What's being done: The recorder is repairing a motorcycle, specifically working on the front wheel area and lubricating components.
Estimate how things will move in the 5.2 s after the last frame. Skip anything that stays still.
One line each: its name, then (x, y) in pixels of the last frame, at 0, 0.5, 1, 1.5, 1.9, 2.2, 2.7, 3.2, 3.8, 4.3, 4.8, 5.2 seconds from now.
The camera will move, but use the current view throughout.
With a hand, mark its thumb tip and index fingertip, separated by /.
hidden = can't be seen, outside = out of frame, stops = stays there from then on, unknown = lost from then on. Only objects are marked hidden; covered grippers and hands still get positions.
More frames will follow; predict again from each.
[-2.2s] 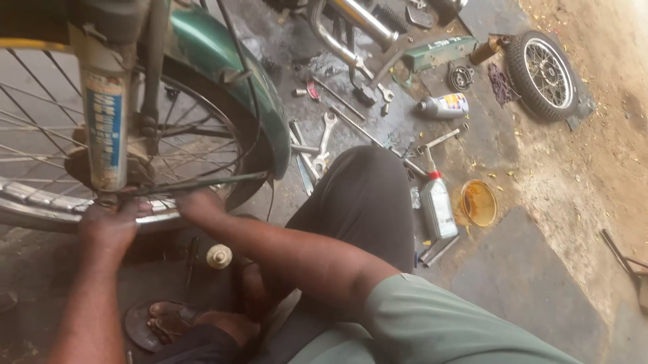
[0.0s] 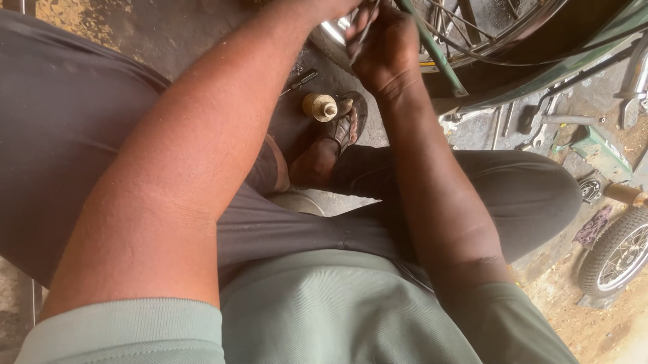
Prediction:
small yellowish oil squeeze bottle: (320, 106) (320, 106) (311, 99) outside outside outside outside outside outside outside outside outside
small steel spanner: (359, 38) (324, 44) (291, 49) (262, 54) stops
right hand: (381, 3)/(371, 7) (336, 32)/(332, 34) (303, 116)/(309, 95) outside outside outside outside outside outside outside outside outside

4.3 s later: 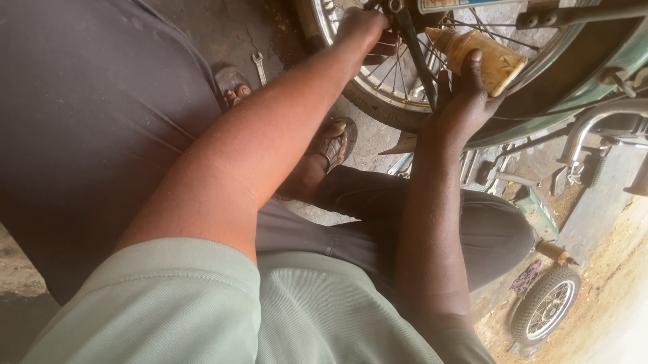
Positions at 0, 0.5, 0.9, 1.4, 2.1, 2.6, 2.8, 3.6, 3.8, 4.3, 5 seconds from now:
small yellowish oil squeeze bottle: (483, 60) (478, 58) (484, 56) (480, 55) (475, 68) (367, 101) (336, 110) (329, 133) (327, 139) (322, 153) (322, 153)
left hand: (385, 23)/(392, 29) (399, 31)/(407, 37) (402, 39)/(407, 38) (390, 34)/(394, 25) (356, 42)/(359, 45) (407, 60)/(411, 69) (391, 29)/(396, 36) (422, 62)/(420, 66) (428, 63)/(426, 67) (418, 62)/(415, 58) (425, 60)/(425, 50)
right hand: (478, 58)/(503, 62) (473, 55)/(509, 61) (476, 54)/(510, 58) (478, 52)/(500, 57) (452, 90)/(456, 73) (422, 172)/(431, 167) (404, 138)/(412, 133) (325, 139)/(323, 123) (322, 150)/(321, 128) (435, 82)/(459, 69) (450, 59)/(455, 54)

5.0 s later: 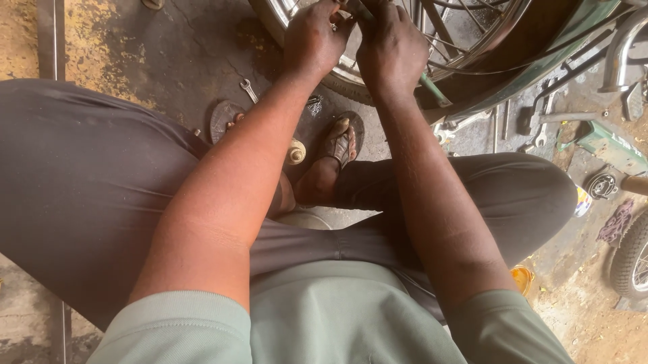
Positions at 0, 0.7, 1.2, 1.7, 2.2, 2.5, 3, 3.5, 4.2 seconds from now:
right hand: (364, 11)/(371, 2) (362, 11)/(370, 11) (361, 16)/(367, 20) (361, 15)/(370, 10) (365, 19)/(375, 25) (363, 21)/(368, 23) (365, 17)/(370, 1) (364, 18)/(370, 6) (369, 18)/(369, 13)

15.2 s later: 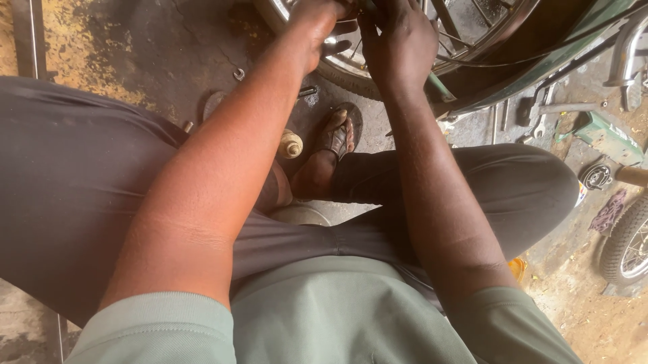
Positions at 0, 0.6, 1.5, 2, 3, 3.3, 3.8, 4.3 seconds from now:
left hand: (349, 5)/(355, 7) outside/(354, 8) outside/(355, 12) outside/(357, 8) outside/(358, 5) (356, 4)/(362, 17) (374, 29)/(368, 32) (345, 7)/(357, 17)
right hand: (366, 7)/(375, 1) (367, 9)/(370, 10) (366, 13)/(368, 10) (365, 11)/(370, 3) (367, 10)/(377, 6) (328, 91)/(331, 72) (290, 91)/(296, 79) (294, 100)/(301, 89)

